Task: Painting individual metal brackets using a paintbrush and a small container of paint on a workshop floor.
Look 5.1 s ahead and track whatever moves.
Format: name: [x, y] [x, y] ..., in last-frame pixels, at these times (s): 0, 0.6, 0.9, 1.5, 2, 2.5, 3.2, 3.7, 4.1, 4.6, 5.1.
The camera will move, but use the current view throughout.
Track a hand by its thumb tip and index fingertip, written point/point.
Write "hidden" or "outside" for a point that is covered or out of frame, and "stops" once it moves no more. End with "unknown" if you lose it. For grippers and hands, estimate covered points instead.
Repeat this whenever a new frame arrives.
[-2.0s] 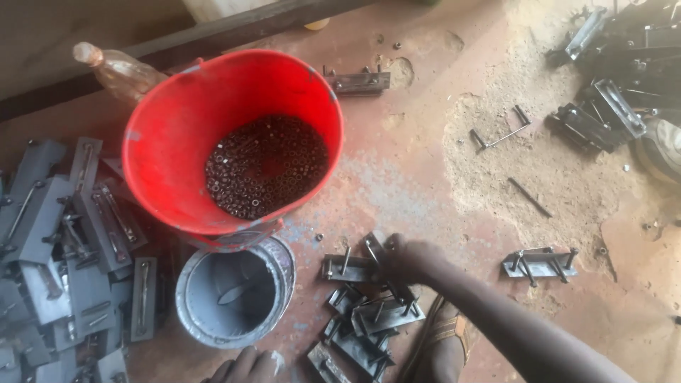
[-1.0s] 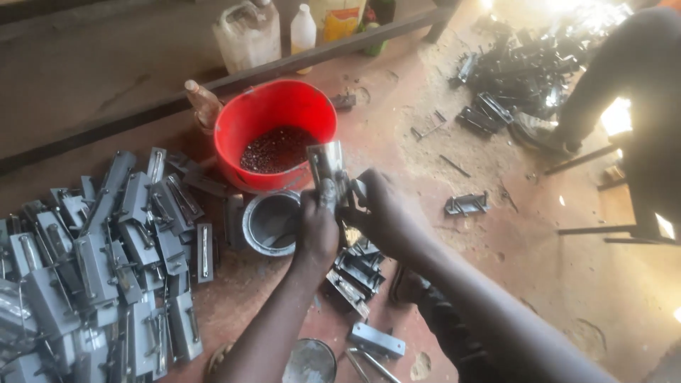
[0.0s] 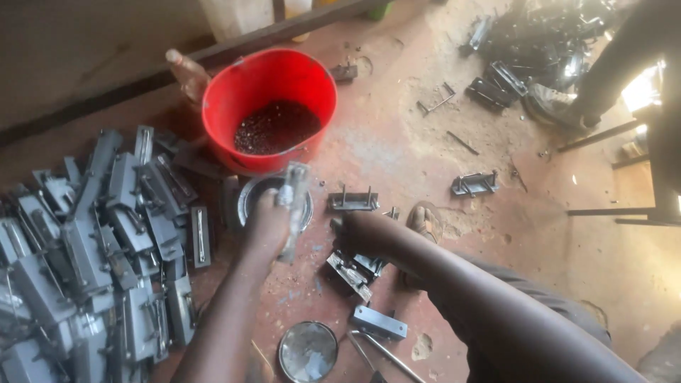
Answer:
metal angle bracket: [293, 211] [321, 194] [292, 178] [310, 206] [319, 156] [284, 166] [167, 128] [154, 119] [163, 121] [210, 125] [278, 160]
paintbrush: [381, 218] [360, 220] [352, 209] [377, 202] [386, 186] [374, 187] [319, 192] [289, 194] [305, 177] [308, 168] [300, 123]
square U-bolt: hidden [310, 159] [338, 163] [269, 285] stops
left hand: [287, 198]/[293, 194] [309, 203]/[317, 194] [288, 193]/[294, 188] [315, 186]/[320, 195] [265, 147]/[282, 150] [247, 162]/[254, 162] [137, 146]/[146, 130] [128, 144]/[130, 128] [136, 146]/[142, 128] [162, 149]/[158, 134] [243, 160]/[246, 148]
right hand: [353, 237]/[349, 236] [319, 198]/[326, 194] [321, 197]/[320, 196] [325, 170]/[335, 172] [355, 144]/[359, 149] [338, 147]/[344, 165] [262, 214]/[264, 211] [296, 192]/[291, 185] [325, 156]/[316, 171] [324, 150]/[322, 164] [321, 109]/[323, 114]

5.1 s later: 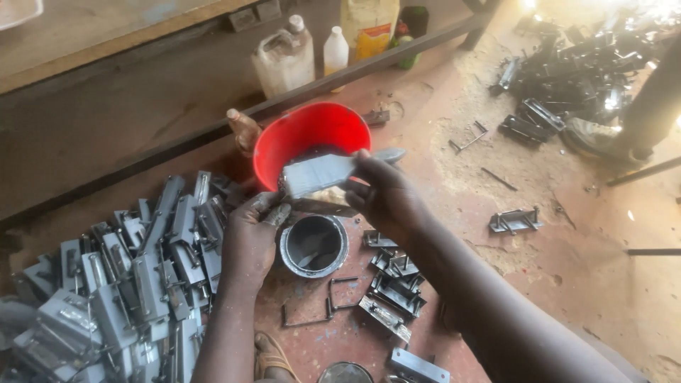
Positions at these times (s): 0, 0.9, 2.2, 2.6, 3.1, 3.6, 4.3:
metal angle bracket: [319, 201] [285, 183] [291, 183] [314, 197] [310, 194] [299, 186] [305, 185]
paintbrush: [338, 169] [397, 167] [402, 152] [354, 166] [349, 165] [394, 149] [386, 150]
left hand: [289, 202]/[291, 192] [243, 201]/[244, 184] [253, 198]/[253, 182] [286, 200]/[283, 192] [277, 196]/[275, 188] [261, 202]/[256, 190] [260, 193]/[257, 187]
right hand: [357, 156]/[359, 160] [400, 155]/[404, 155] [405, 138]/[408, 142] [359, 155]/[361, 159] [356, 152]/[361, 151] [391, 140]/[393, 141] [390, 138]/[395, 138]

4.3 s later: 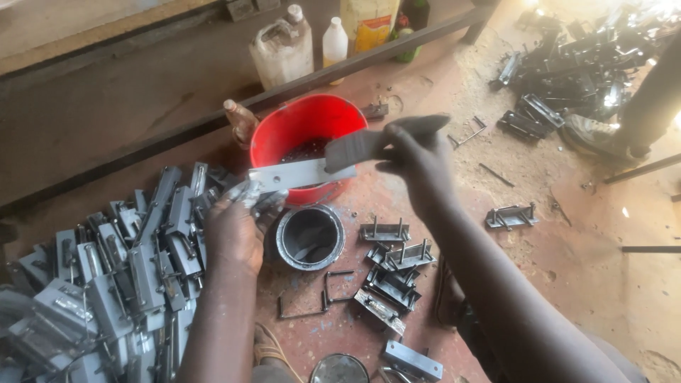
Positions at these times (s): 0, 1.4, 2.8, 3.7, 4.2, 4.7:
metal angle bracket: [301, 176] [360, 208] [292, 203] [291, 196] [293, 193] [301, 195]
paintbrush: [383, 141] [374, 143] [355, 160] [353, 172] [393, 164] [389, 165]
left hand: [256, 182]/[253, 177] [328, 212]/[333, 201] [253, 212]/[251, 199] [257, 196]/[261, 189] [242, 191]/[243, 186] [266, 192]/[271, 187]
right hand: [387, 128]/[393, 130] [377, 136]/[372, 139] [363, 149]/[361, 148] [355, 161]/[349, 158] [389, 156]/[385, 153] [384, 158]/[385, 157]

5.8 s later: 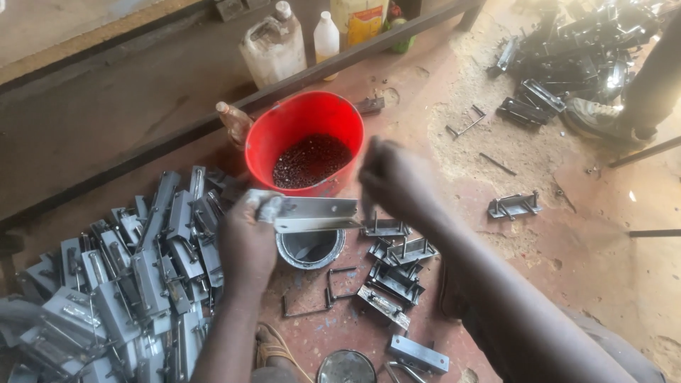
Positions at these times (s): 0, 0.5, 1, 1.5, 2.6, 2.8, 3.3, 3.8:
metal angle bracket: [309, 213] [293, 204] [289, 199] [314, 205] [313, 220] [300, 215] [257, 211] [302, 216]
paintbrush: [369, 181] [395, 162] [372, 173] [328, 175] [385, 153] [392, 143] [390, 143] [333, 161]
left hand: [279, 205]/[283, 201] [242, 192]/[245, 188] [233, 188]/[233, 185] [262, 192]/[267, 189] [279, 222]/[291, 215] [296, 226]/[303, 216] [240, 217]/[255, 213] [268, 209]/[272, 197]
right hand: [362, 179]/[362, 179] [395, 152]/[392, 156] [379, 158]/[377, 161] [337, 157]/[337, 154] [387, 139]/[388, 138] [392, 130]/[393, 132] [392, 128]/[393, 128] [346, 154]/[351, 151]

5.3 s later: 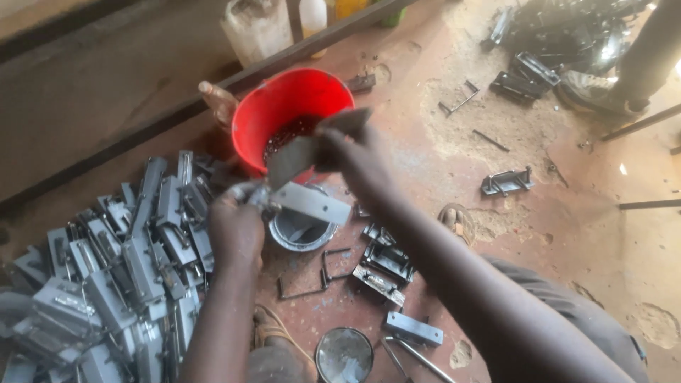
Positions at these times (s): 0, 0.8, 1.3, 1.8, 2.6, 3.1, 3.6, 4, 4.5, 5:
metal angle bracket: [310, 203] [251, 180] [251, 177] [275, 181] [311, 188] [320, 188] [319, 196] [339, 224] [344, 261] [354, 165]
paintbrush: [315, 146] [329, 278] [366, 282] [420, 195] [379, 166] [378, 165] [352, 182] [381, 162] [372, 198] [389, 210]
square U-bolt: [331, 265] [337, 265] [343, 295] [353, 198] [340, 185] [340, 184] [332, 199] [326, 221] [328, 263] hidden
left hand: [261, 196]/[266, 185] [211, 178]/[214, 171] [204, 173]/[206, 162] [231, 172]/[235, 160] [273, 175]/[276, 160] [278, 171]/[281, 158] [292, 172]/[293, 164] [332, 207]/[335, 192] [334, 227]/[340, 214] [313, 205]/[310, 200]
right hand: [316, 136]/[315, 134] [331, 286]/[330, 278] [349, 278]/[352, 278] [380, 191]/[372, 194] [359, 182]/[349, 179] [359, 181]/[347, 176] [346, 188]/[343, 186] [364, 173]/[352, 172] [368, 216]/[344, 217] [357, 176]/[361, 174]

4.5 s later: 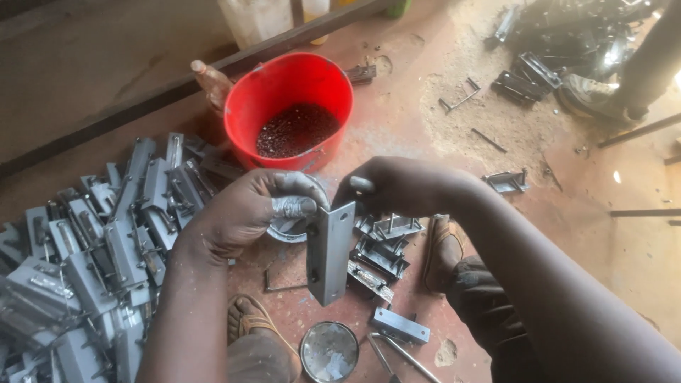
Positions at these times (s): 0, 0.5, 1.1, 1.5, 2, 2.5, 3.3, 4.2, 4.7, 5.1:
metal angle bracket: [331, 252] [347, 155] [318, 154] [309, 166] [292, 223] [288, 216] [274, 199] [256, 150] [240, 144] [242, 148]
paintbrush: [363, 188] [380, 203] [354, 218] [364, 217] [346, 193] [321, 207] [362, 135] [355, 148] [354, 145] [327, 191]
square U-bolt: [314, 252] hidden hidden hidden hidden hidden [261, 222] [276, 140] [262, 131] [269, 143]
left hand: [322, 216]/[329, 202] [302, 194]/[300, 189] [335, 152]/[350, 177] [314, 177]/[325, 204] [278, 226]/[262, 240] [276, 226]/[260, 244] [267, 187]/[263, 220] [296, 196]/[252, 146] [279, 186]/[231, 131] [256, 199]/[218, 142]
right hand: [358, 207]/[333, 207] [349, 167]/[353, 165] [325, 174]/[326, 168] [323, 187]/[319, 177] [342, 186]/[342, 189] [322, 207]/[321, 206] [362, 131]/[358, 138] [370, 139]/[348, 137] [368, 163]/[352, 162] [339, 210]/[328, 201]

